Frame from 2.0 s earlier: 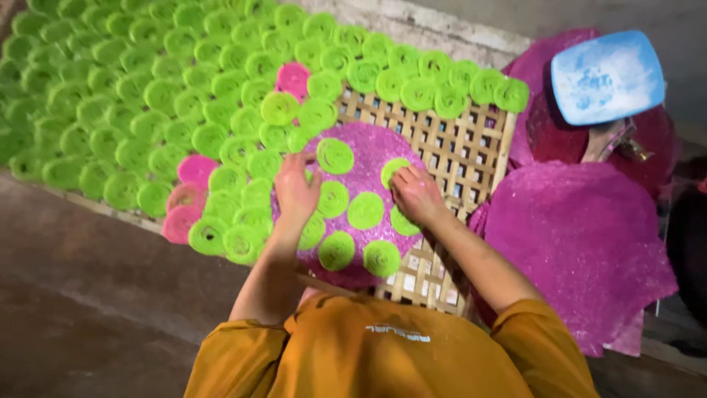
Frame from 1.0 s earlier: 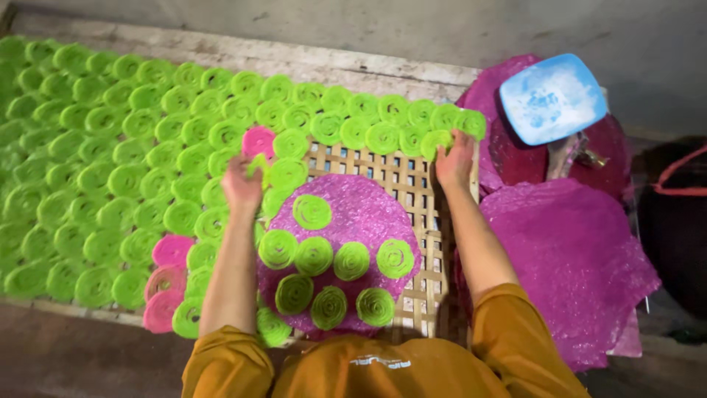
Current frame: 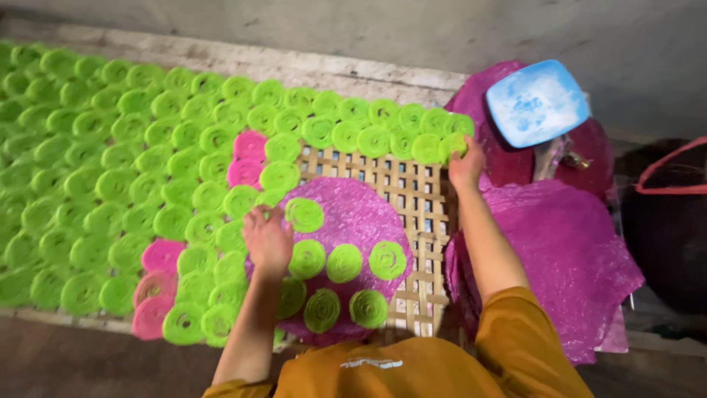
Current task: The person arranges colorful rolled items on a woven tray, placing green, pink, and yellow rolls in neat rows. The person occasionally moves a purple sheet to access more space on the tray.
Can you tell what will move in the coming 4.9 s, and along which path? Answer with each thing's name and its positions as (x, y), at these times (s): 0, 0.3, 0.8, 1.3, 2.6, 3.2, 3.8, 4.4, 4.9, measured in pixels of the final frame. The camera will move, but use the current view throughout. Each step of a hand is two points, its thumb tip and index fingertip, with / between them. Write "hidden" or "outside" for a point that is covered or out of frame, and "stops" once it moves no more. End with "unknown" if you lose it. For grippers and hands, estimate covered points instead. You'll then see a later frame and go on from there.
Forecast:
green spiral roll: (454, 147) (440, 152) stops
green spiral roll: (304, 214) (307, 218) (316, 164) (305, 152) (296, 162) stops
green spiral roll: (265, 252) (265, 252) (276, 248) (280, 245) (339, 201) (345, 186) (319, 191) (324, 168) (325, 165)
green spiral roll: (306, 259) (306, 259) (306, 259) (306, 259) (306, 259) (306, 259) (306, 259) (306, 259) (325, 242)
left hand: (291, 226)/(280, 211) (304, 222)/(300, 212) (271, 259)/(256, 238) (269, 266)/(254, 254) (330, 230)/(321, 209) (313, 217)/(302, 199) (312, 189)/(315, 181) (314, 171)/(306, 160) (325, 249)/(318, 236)
right hand: (456, 150)/(465, 134) (380, 190)/(378, 184) (321, 165)/(317, 156) (317, 153)/(317, 133) (348, 199)/(342, 186) (363, 178)/(354, 168) (337, 195)/(330, 187) (342, 163)/(346, 160) (349, 237)/(345, 236)

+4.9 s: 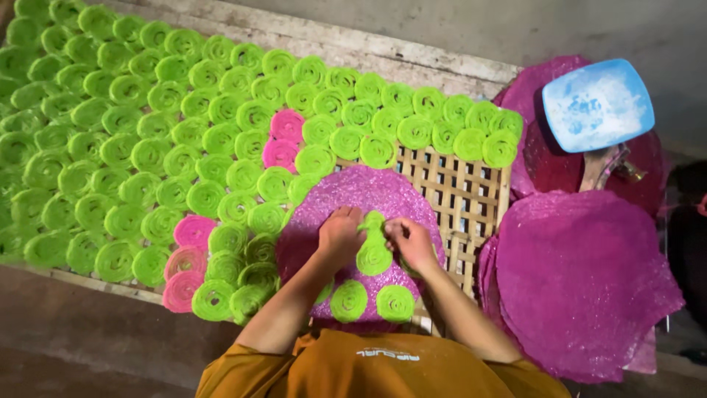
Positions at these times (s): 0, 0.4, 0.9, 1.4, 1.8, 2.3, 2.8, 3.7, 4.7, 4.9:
green spiral roll: (372, 227) (414, 185) (408, 157) (400, 151) stops
green spiral roll: (373, 256) (384, 253) (383, 253) (435, 198) (430, 151) stops
green spiral roll: (418, 257) (418, 257) (418, 257) (420, 249) (420, 250) (421, 232) (434, 230) (435, 216) (452, 156) (445, 158)
left hand: (366, 231)/(361, 218) (388, 250)/(385, 224) (378, 255)/(372, 243) (418, 248)/(415, 227) (411, 252)/(410, 233) (424, 241)/(424, 212) (414, 213)/(427, 217) (441, 222)/(436, 202) (450, 145)/(450, 130) (428, 169)/(429, 156)
right hand: (391, 223)/(386, 220) (420, 181)/(422, 172) (416, 169)/(430, 147) (444, 196)/(442, 189) (431, 154)/(441, 138) (449, 224)/(436, 228) (455, 229)/(441, 212) (453, 223)/(462, 201) (474, 161)/(490, 141) (466, 159)/(466, 152)

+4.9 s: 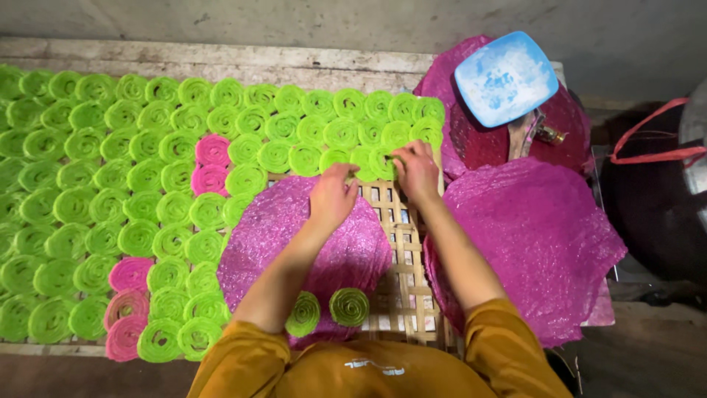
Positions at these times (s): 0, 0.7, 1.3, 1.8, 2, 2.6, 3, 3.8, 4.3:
purple round plastic sheet: (304, 256) (304, 256) (304, 256) (304, 256) (304, 256) (304, 256) (306, 259) (294, 269) (170, 249)
green spiral roll: (349, 306) (349, 306) (355, 297) (394, 241) (426, 170) (433, 147) stops
green spiral roll: (303, 313) (303, 313) (312, 331) (301, 327) (301, 324) (309, 323) (359, 301) (321, 222) (263, 176)
green spiral roll: (263, 312) (263, 312) (263, 312) (263, 312) (263, 312) (263, 312) (263, 312) (240, 325) (116, 324)
left hand: (355, 183)/(355, 169) (298, 288)/(295, 271) (307, 331)/(305, 317) (301, 331)/(299, 321) (299, 329)/(300, 315) (313, 325)/(312, 313) (238, 302)/(218, 291) (204, 300)/(192, 281) (63, 320)/(62, 307)
right hand: (397, 164)/(395, 157) (398, 185)/(396, 181) (363, 312)/(360, 312) (398, 244)/(393, 227) (427, 175)/(428, 158) (380, 238)/(376, 248) (364, 304)/(362, 288) (325, 225)/(330, 209) (273, 178)/(279, 162)

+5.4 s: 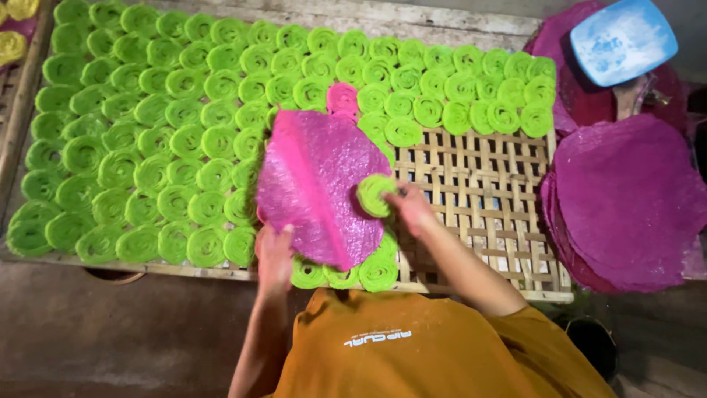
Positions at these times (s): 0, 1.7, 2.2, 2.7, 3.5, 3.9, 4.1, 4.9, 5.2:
left hand: (288, 228)/(285, 212) (354, 281)/(352, 265) outside outside outside outside outside outside outside
right hand: (382, 194)/(380, 187) (621, 215)/(648, 219) (275, 175)/(276, 164) (81, 118)/(76, 112) outside/(7, 77) outside outside outside outside/(11, 152)

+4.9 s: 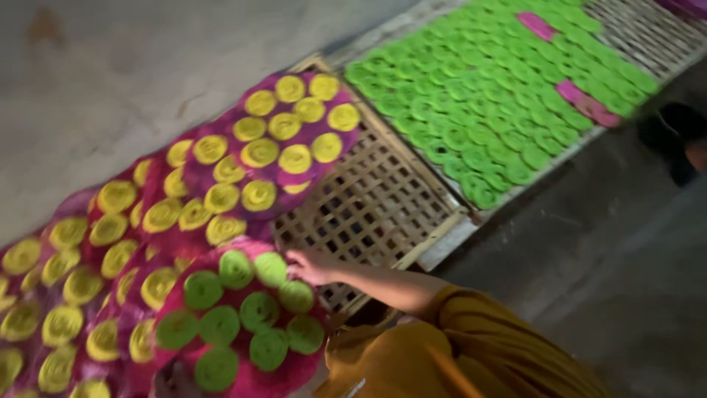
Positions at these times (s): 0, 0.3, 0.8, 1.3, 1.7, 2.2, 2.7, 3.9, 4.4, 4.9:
dark red round plastic sheet: (241, 321) (299, 278) (487, 197) (529, 166) (487, 147) stops
green spiral roll: (177, 328) (248, 267) (494, 139) (553, 94) (562, 53) (562, 53) (562, 53) (464, 113) (543, 88) (589, 138)
green spiral roll: (202, 290) (266, 237) (475, 144) (526, 120) (518, 105) (497, 118) (493, 119) (574, 125) (569, 125) (565, 125)
green spiral roll: (235, 269) (297, 226) (506, 150) (555, 131) (553, 111) (540, 113) (551, 115) (549, 107) stops
green spiral roll: (271, 269) (352, 229) (605, 156) (643, 124) (637, 72) (637, 72) (637, 72) (637, 72) (637, 72) (564, 126)
green spiral roll: (219, 325) (302, 274) (553, 160) (597, 109) (613, 39) stops
green spiral roll: (217, 368) (293, 320) (506, 190) (551, 130) (550, 68) stops
green spiral roll: (258, 312) (317, 276) (498, 197) (536, 168) (491, 159) stops
green spiral roll: (268, 348) (338, 314) (526, 221) (556, 170) (524, 121) stops
green spiral roll: (296, 295) (360, 270) (546, 209) (577, 182) (530, 176) stops
green spiral roll: (305, 334) (371, 310) (542, 242) (564, 200) (514, 174) stops
left hand: (177, 355)/(168, 357) (240, 313)/(231, 313) (425, 169)/(414, 164) (476, 124)/(470, 121) (502, 119)/(496, 109) (491, 126)/(483, 121) (488, 126)/(480, 122) (448, 127)/(430, 125) (541, 105)/(528, 92) (536, 149)/(526, 137)
right hand: (290, 270)/(291, 270) (363, 235)/(359, 216) (565, 178)/(562, 174) (594, 163)/(592, 162) (562, 129)/(560, 117) (555, 94)/(545, 99) (554, 113)/(555, 100) (576, 125)/(566, 117) (577, 108)/(559, 116) (589, 138)/(581, 127)

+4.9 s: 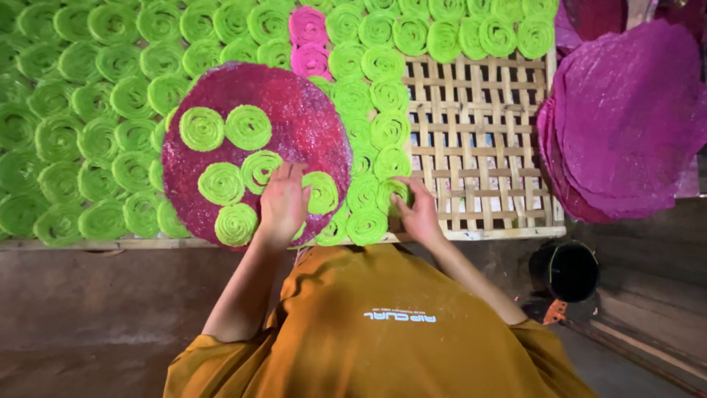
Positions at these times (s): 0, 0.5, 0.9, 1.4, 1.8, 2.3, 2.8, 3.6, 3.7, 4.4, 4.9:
green spiral roll: (318, 192) (363, 221) (407, 226) (399, 226) (400, 216) stops
green spiral roll: (249, 127) (249, 127) (249, 127) (248, 134) (366, 139) (413, 64) (421, 62) stops
green spiral roll: (202, 128) (202, 128) (202, 128) (202, 128) (202, 128) (209, 120) (363, 118) (419, 102) stops
green spiral roll: (262, 171) (262, 171) (262, 171) (262, 171) (262, 171) (262, 171) (262, 171) (273, 173) (289, 176) (421, 141) (417, 137)
green spiral roll: (221, 184) (221, 184) (221, 184) (221, 184) (221, 184) (221, 184) (221, 184) (221, 184) (237, 180) (339, 160) (355, 146)
left hand: (309, 190)/(304, 168) (361, 220)/(357, 205) (238, 122)/(207, 96) (244, 135)/(234, 120) (328, 160)/(317, 137) (205, 129)/(179, 120) (352, 132)/(341, 89) (269, 173)/(262, 161) (289, 182)/(285, 175) (326, 173)/(323, 141) (345, 154)/(345, 131)
right hand: (394, 197)/(395, 179) (388, 200)/(366, 202) (416, 225)/(412, 211) (408, 213)/(413, 195) (377, 134)/(366, 132) (413, 70)/(421, 51) (382, 107)/(360, 114) (407, 115)/(422, 98) (368, 148)/(361, 151) (430, 144)/(431, 134) (420, 134)/(419, 122)

